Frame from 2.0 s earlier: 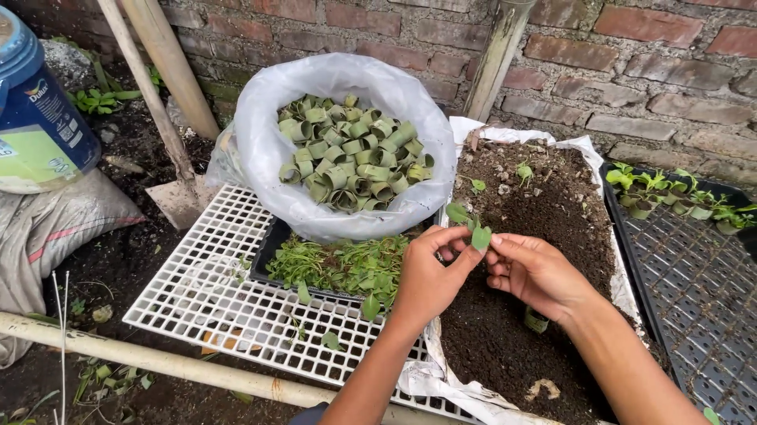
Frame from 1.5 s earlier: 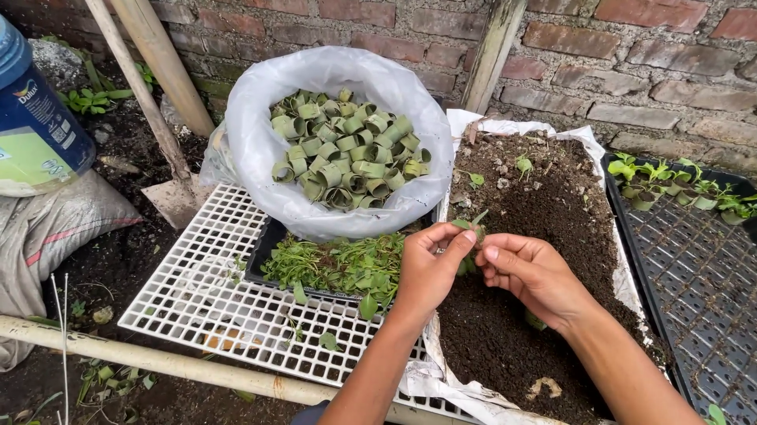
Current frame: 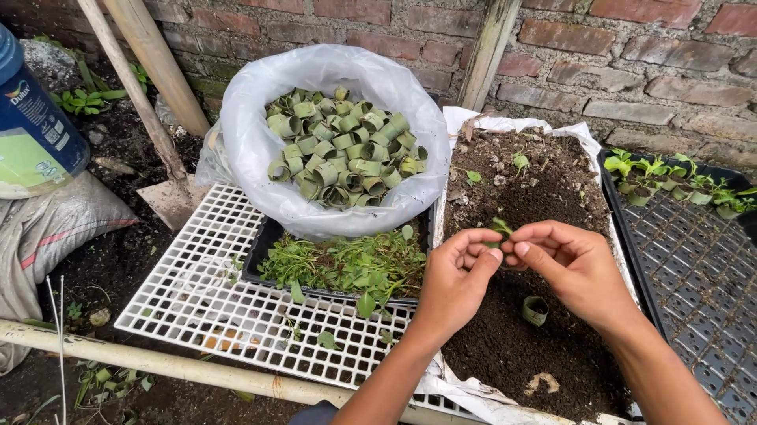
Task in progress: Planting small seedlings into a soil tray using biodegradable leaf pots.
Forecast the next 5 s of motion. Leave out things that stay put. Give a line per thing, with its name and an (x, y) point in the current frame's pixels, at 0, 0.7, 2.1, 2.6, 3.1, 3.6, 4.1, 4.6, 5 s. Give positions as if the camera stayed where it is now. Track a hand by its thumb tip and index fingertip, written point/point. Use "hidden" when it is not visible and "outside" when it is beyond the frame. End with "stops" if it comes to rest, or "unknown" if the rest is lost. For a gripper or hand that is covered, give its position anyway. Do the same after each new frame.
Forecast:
two-leaf seedling with thin stem: (499, 233) (482, 221) (485, 228) (511, 256) (503, 264) stops
left hand: (499, 254)/(505, 240) (488, 237)/(486, 226) (494, 241)/(495, 236) (517, 271)/(521, 267) (505, 278)/(505, 277) (502, 274)/(503, 273) (500, 275)/(502, 274) stops
right hand: (517, 253)/(508, 241) (511, 264)/(510, 239) (525, 314)/(494, 278) (558, 338)/(555, 304) (544, 323)/(530, 304) (553, 297)/(535, 257) (530, 329)/(504, 293) (497, 325)/(519, 281) (528, 310)/(522, 296)

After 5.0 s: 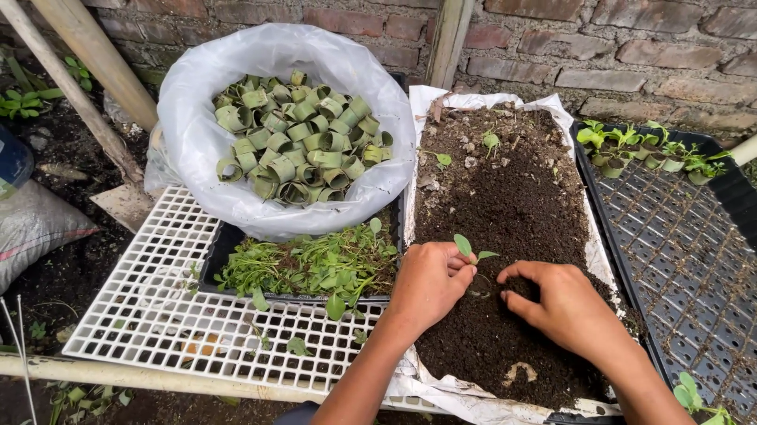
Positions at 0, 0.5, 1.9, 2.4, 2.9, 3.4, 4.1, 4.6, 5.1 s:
two-leaf seedling with thin stem: (473, 251) (471, 251) (468, 256) (471, 252) (487, 247) (463, 239) (491, 237) (495, 240) (493, 250)
rolled green leaf pot: (478, 288) (478, 288) hidden hidden (487, 279) (469, 272) (484, 269) (489, 272) (495, 278)
left hand: (471, 269)/(476, 264) (470, 268)/(476, 262) (466, 272)/(473, 266) (474, 272)/(478, 264) (486, 275)/(475, 246) (476, 267)/(468, 236) (494, 285)/(488, 250) (498, 287)/(495, 252) (502, 288)/(500, 260)
right hand: (506, 299)/(499, 284) (511, 288)/(497, 256) (496, 303)/(483, 273) (479, 300)/(479, 274) (485, 294)/(489, 265) (516, 292)/(513, 259) (507, 280)/(493, 258) (509, 271)/(505, 250) (494, 290)/(496, 263)

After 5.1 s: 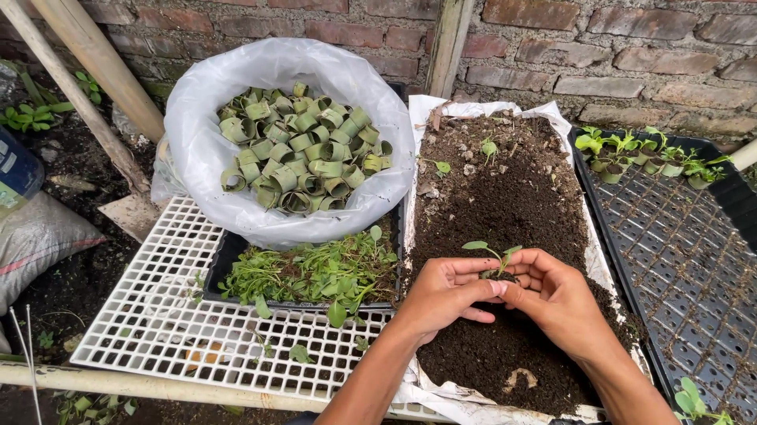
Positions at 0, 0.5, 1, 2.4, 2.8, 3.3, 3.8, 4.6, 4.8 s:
two-leaf seedling with thin stem: (496, 253) (503, 251) (507, 250) (736, 403) (745, 394) stops
rolled green leaf pot: (498, 281) (501, 284) (502, 280) outside hidden hidden hidden hidden hidden
rolled green leaf pot: hidden hidden hidden hidden hidden hidden (376, 131) (503, 291) (503, 288)
left hand: (505, 290)/(503, 263) (501, 286)/(508, 259) (506, 288)/(509, 261) (486, 286)/(494, 253) (550, 313)/(550, 306) (515, 293)/(501, 290) (493, 289)/(490, 268) (364, 290)/(349, 283) (365, 277)/(355, 275)
right hand: (498, 292)/(500, 266) (507, 281)/(501, 268) (504, 289)/(503, 269) outside/(742, 424) (590, 335)/(591, 336) (443, 199)/(446, 189) (390, 124)/(383, 124) (502, 275)/(497, 260) (503, 280)/(497, 263)

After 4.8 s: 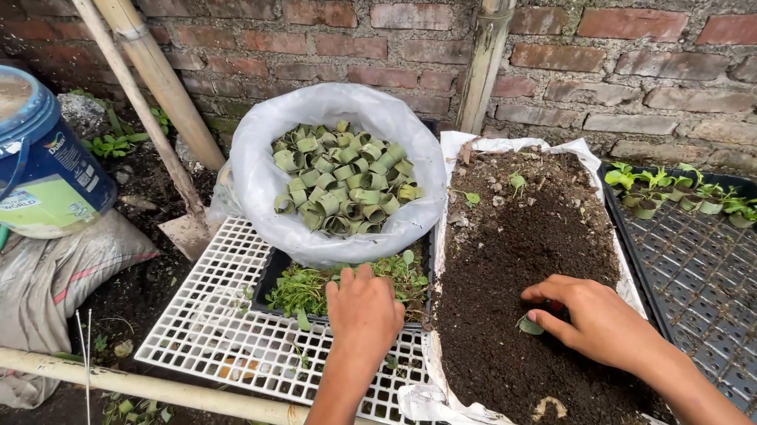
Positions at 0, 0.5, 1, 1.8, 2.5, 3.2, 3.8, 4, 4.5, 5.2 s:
rolled green leaf pot: (531, 323) (529, 324) (527, 325) (530, 324) (502, 339) stops
broad-leaf green seedling: hidden (434, 288) (473, 249) (458, 255) (499, 283) (494, 303) (488, 301) (491, 303) stops
left hand: (395, 305)/(386, 303) (436, 285)/(445, 276) (500, 290)/(500, 270) (468, 267)/(472, 260) (506, 296)/(508, 287) (500, 315)/(496, 327) (493, 312)/(474, 335) (494, 312)/(476, 335) (493, 320)/(491, 325) (503, 323)/(503, 320)
right hand: (531, 315)/(525, 298) (465, 301)/(461, 277) (498, 275)/(493, 271) (525, 333)/(520, 314) (567, 380)/(571, 342) (526, 355)/(514, 326) (534, 342)/(507, 324) (524, 376)/(494, 345) (490, 365)/(500, 328) (511, 379)/(528, 332)

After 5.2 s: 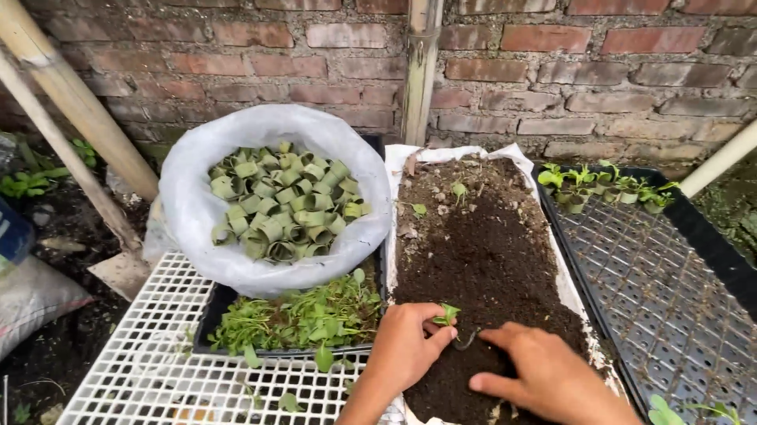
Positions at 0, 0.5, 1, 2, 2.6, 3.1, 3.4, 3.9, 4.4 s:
broad-leaf green seedling: (447, 315) (454, 318) (452, 308) (468, 319) (454, 318) (452, 311) (452, 314) (451, 317) (455, 326)
left hand: (455, 331)/(456, 328) (453, 333)/(464, 322) (454, 330)/(463, 308) (457, 335)/(471, 310) (463, 323)/(464, 321) (454, 320)/(463, 314) (449, 321)/(461, 317) (451, 324)/(462, 319) (466, 325)/(467, 325)
right hand: (470, 384)/(483, 335) (475, 349)/(467, 321) (488, 365)/(463, 330) (505, 354)/(481, 324) (484, 342)/(475, 328) (485, 367)/(473, 331) (496, 385)/(469, 337) (503, 376)/(478, 344) (499, 380)/(470, 338)

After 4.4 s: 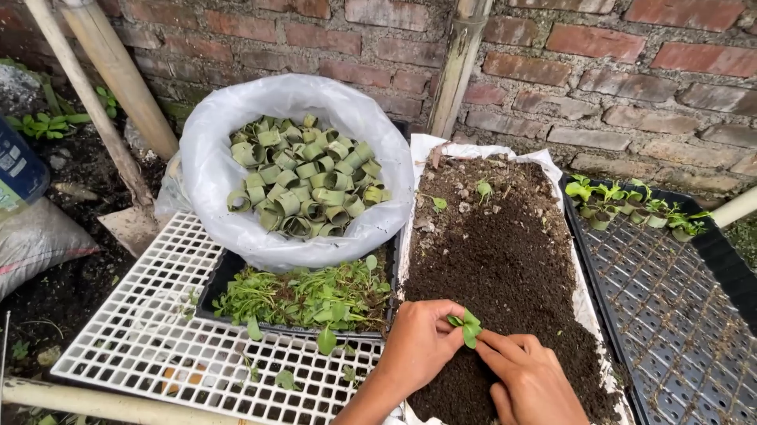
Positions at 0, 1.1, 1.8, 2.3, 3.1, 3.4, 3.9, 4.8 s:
rolled green leaf pot: (471, 345) (471, 345) (471, 345) (471, 345) (471, 345) (471, 345) (471, 345) outside
broad-leaf green seedling: (466, 327) (461, 319) (463, 321) (460, 322) (458, 328) (460, 327) (462, 331) outside
left hand: (478, 328)/(479, 328) (470, 319)/(471, 321) (470, 319)/(468, 322) (473, 322)/(470, 324) (469, 325)/(470, 327) (466, 327)/(469, 327) (470, 328)/(472, 328) (501, 360)/(501, 324)
right hand: (500, 389)/(475, 342) (515, 342)/(509, 310) (484, 360)/(480, 344) (528, 326)/(528, 291) (508, 372)/(478, 339) (501, 374)/(465, 348) (507, 370)/(476, 336) outside/(721, 421)

